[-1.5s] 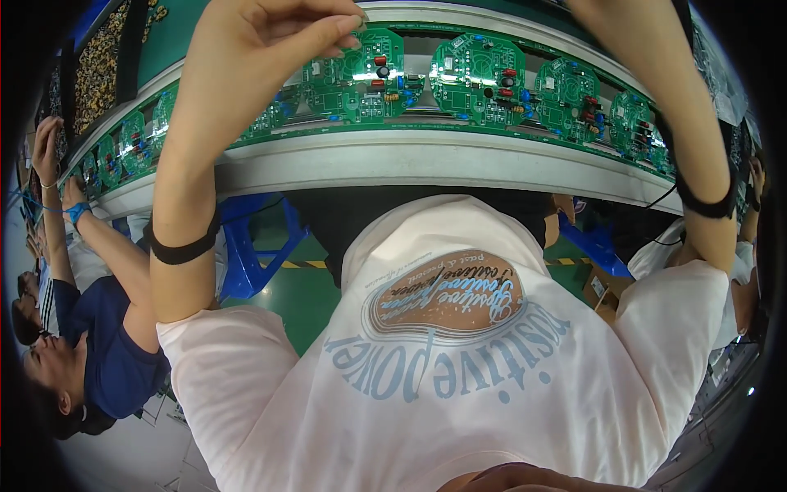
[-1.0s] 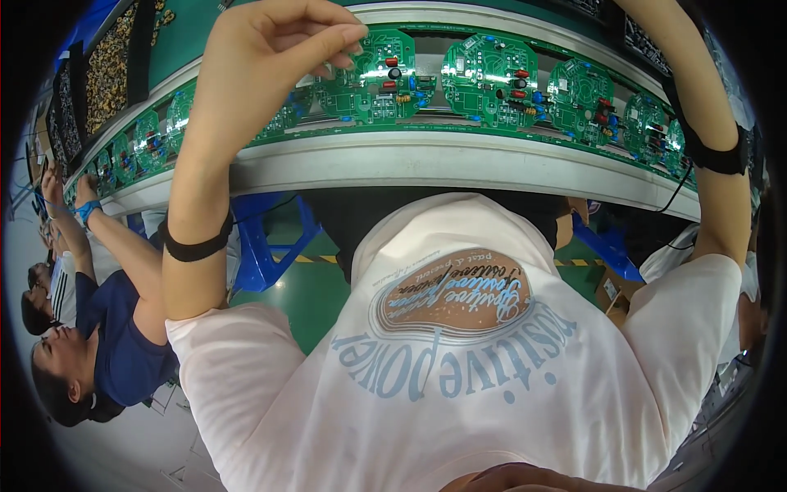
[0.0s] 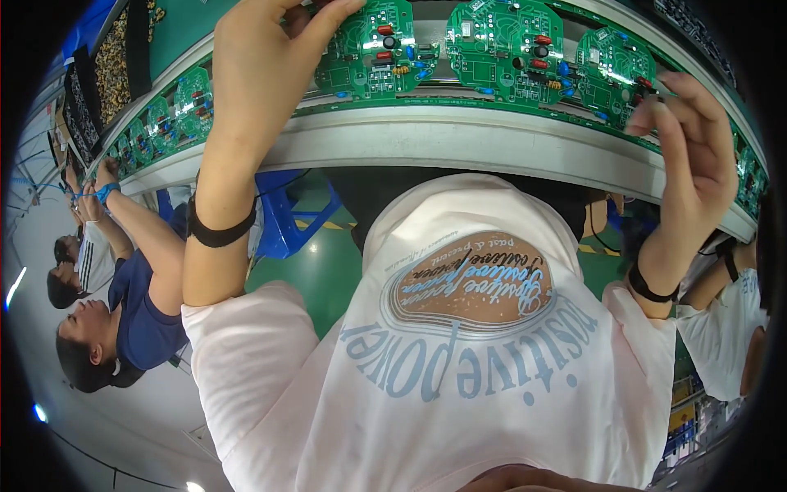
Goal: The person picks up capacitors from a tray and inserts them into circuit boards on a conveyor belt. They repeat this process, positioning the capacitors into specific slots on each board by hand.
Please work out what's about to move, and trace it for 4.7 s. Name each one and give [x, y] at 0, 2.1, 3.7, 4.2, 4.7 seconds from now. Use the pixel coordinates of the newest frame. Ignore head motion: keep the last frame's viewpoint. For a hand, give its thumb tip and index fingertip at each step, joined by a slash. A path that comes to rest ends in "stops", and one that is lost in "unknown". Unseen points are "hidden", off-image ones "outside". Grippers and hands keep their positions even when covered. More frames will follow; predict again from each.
small black cylindrical capacitor: [655, 96] [546, 96] hidden hidden hidden
small black cylindrical capacitor: hidden hidden [419, 77] [427, 94] hidden
left hand: [346, 5]/outside outside [398, 87]/[406, 71] [412, 96]/[415, 86] [426, 96]/[430, 89]
right hand: [661, 112]/[659, 75] [563, 103]/[563, 88] unknown

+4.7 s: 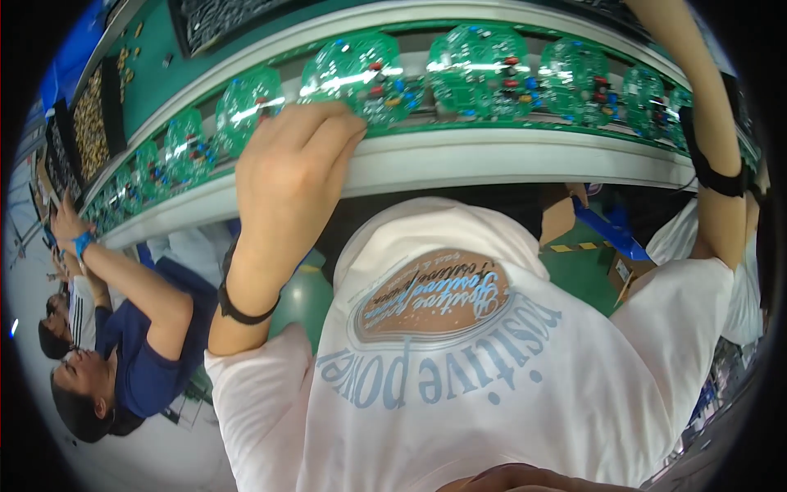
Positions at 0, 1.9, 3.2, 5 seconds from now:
small black cylindrical capacitor: hidden [523, 60] [543, 72] hidden
right hand: outside [537, 66]/[541, 58] [560, 73]/[553, 63] outside

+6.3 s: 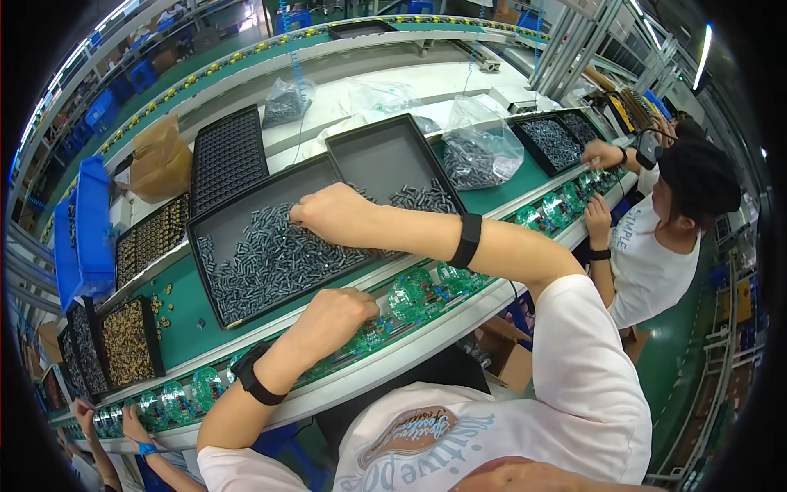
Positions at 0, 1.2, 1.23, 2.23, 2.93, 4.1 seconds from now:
small black cylindrical capacitor: hidden [435, 305] [436, 306] [441, 294] [394, 317] [341, 317]
left hand: [366, 319]/[368, 316] [361, 321]/[367, 314] [359, 322]/[366, 314] [282, 228]/[273, 205] [283, 226]/[279, 217] [269, 308]/[281, 313]
right hand: [310, 225]/[302, 221] [444, 308]/[435, 298] [445, 308]/[437, 298] [450, 295]/[437, 286] [404, 315]/[394, 307] [348, 317]/[346, 311]

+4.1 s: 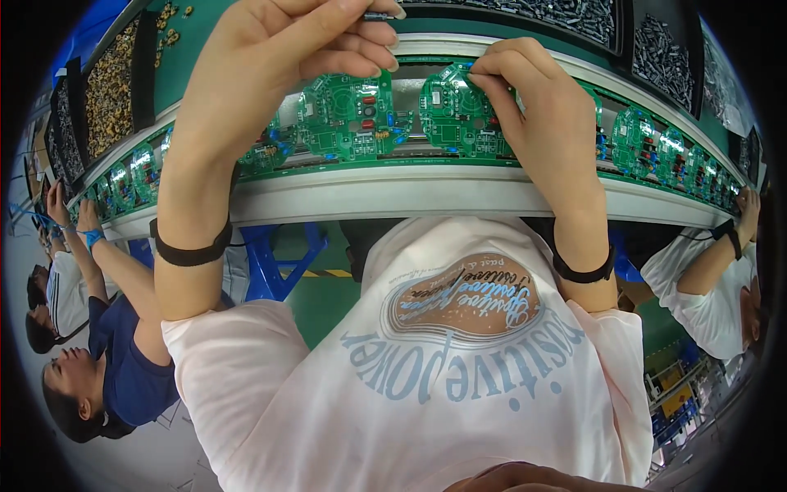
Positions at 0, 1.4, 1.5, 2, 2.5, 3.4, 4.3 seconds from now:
small black cylindrical capacitor: [379, 16] [358, 74] [357, 72] [351, 67] hidden hidden hidden
small black cylindrical capacitor: hidden hidden hidden [576, 112] [571, 107] [570, 104] [506, 139]
left hand: [359, 0]/[377, 19] [343, 73]/[346, 63] [341, 73]/[345, 62] [334, 70]/[338, 60] unknown

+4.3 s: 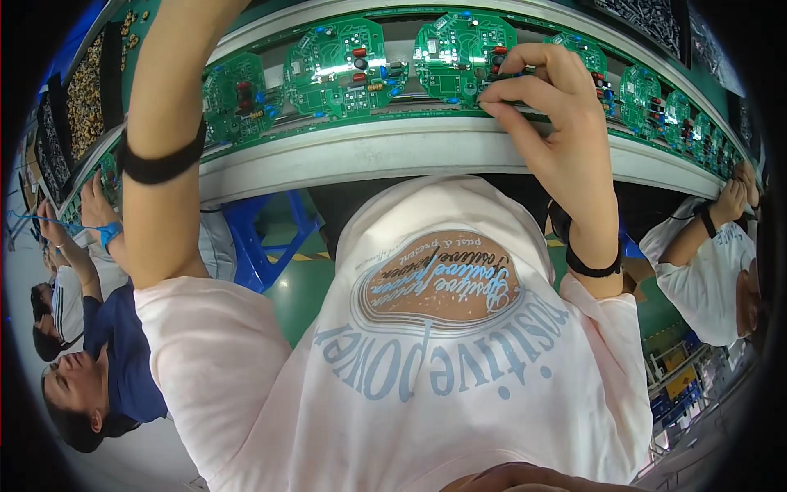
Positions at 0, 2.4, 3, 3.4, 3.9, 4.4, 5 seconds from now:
small black cylindrical capacitor: hidden hidden [612, 90] [574, 71] [566, 59] [563, 53] [555, 67]
left hand: outside [350, 133]/[359, 119] outside outside unknown
right hand: [501, 106]/[494, 93] [680, 73]/[672, 51] [627, 104]/[617, 79] [599, 89]/[597, 61] [583, 68]/[574, 46] [583, 64]/[579, 51] [565, 77]/[569, 63]

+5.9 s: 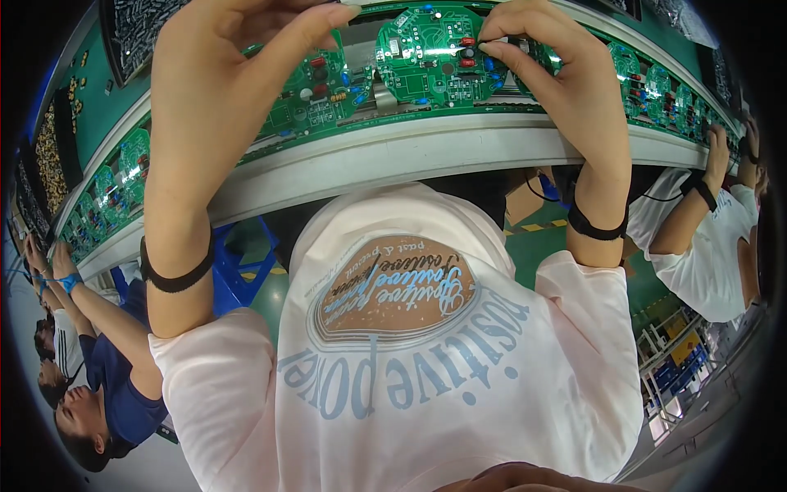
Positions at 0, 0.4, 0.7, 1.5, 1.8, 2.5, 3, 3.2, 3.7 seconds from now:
small black cylindrical capacitor: [480, 46] [479, 47] [487, 50] [512, 43] hidden hidden hidden hidden hidden
small black cylindrical capacitor: [349, 4] [342, 6] [344, 12] [340, 52] [396, 57] [403, 60] hidden hidden hidden
left hand: [336, 15]/outside [334, 19]/[334, 5] [311, 29]/[324, 17] [303, 53]/[331, 33] [380, 53]/[394, 37] [382, 64]/[390, 49] [365, 55]/[372, 49] [383, 74]/[382, 65] outside
right hand: [494, 51]/[493, 32] [493, 53]/[509, 39] [494, 49]/[501, 31] [530, 51]/[528, 36] [534, 74]/[536, 63] [540, 64]/[538, 50] [539, 55]/[543, 42] [540, 67]/[542, 59] [537, 68]/[540, 63]

